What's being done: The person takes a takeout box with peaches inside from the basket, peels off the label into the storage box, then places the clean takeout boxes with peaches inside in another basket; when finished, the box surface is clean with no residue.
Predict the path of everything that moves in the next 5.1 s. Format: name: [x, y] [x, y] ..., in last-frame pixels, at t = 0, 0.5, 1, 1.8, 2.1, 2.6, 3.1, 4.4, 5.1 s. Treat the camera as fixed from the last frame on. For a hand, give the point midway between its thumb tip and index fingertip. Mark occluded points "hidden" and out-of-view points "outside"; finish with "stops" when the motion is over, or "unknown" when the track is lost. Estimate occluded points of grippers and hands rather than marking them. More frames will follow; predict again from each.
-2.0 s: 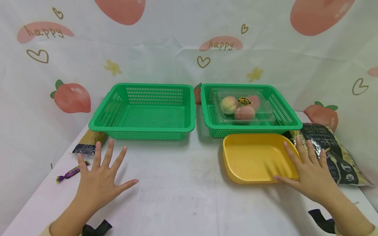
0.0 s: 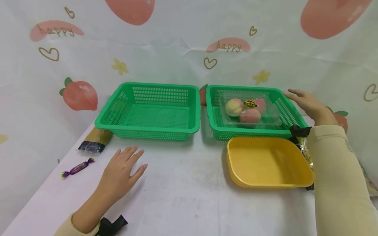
left hand: [141, 160] [146, 158] [162, 149] [197, 111] [209, 103] [225, 92] [227, 95] unknown

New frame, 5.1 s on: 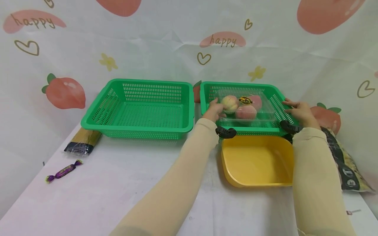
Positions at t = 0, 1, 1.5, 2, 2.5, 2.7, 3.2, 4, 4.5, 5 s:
clear plastic takeout box of peaches: [245, 106] [247, 104] [243, 101] [241, 99] [232, 106] [225, 114] [209, 148] [189, 175] stops
black and yellow sticker label: [246, 100] [248, 98] [243, 93] [240, 88] [230, 96] [224, 103] [209, 138] [190, 166] stops
left hand: [221, 101] [221, 95] [215, 91] [208, 91] [191, 99] [183, 106] [163, 137] [148, 170] [147, 172] [150, 163]

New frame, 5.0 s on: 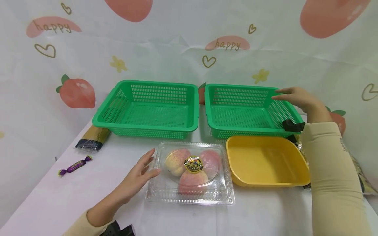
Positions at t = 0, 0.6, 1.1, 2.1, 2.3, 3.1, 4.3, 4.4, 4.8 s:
black and yellow sticker label: [194, 165] [194, 165] [194, 165] [193, 164] [193, 165] [194, 162] [231, 145] [235, 145] [247, 151]
left hand: [156, 159] [161, 149] [161, 149] unknown

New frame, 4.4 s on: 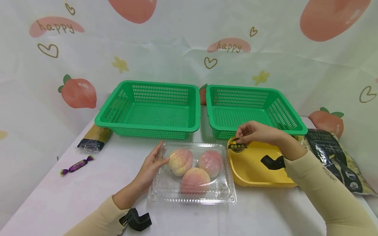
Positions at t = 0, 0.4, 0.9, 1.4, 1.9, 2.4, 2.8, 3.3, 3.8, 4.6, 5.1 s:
clear plastic takeout box of peaches: [194, 172] [194, 172] [194, 172] [194, 172] [194, 172] [194, 172] [194, 172] [194, 172] [194, 172] [185, 180] [156, 175]
black and yellow sticker label: [237, 146] [248, 152] [252, 156] [250, 159] stops
right hand: [237, 143] [248, 146] [254, 152] [253, 155] [255, 152] [243, 131] [214, 99] [192, 78] [192, 82] [192, 95] [192, 95]

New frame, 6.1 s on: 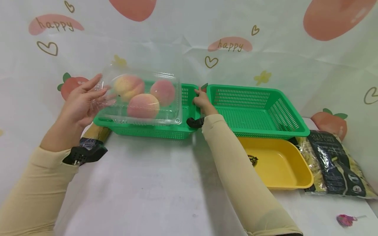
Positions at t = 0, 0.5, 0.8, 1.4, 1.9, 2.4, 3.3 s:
clear plastic takeout box of peaches: [142, 95] [150, 92] [153, 95] [163, 102] [164, 105] stops
left hand: [99, 80] [120, 74] [129, 75] [141, 82] [141, 91] [141, 94] [140, 94]

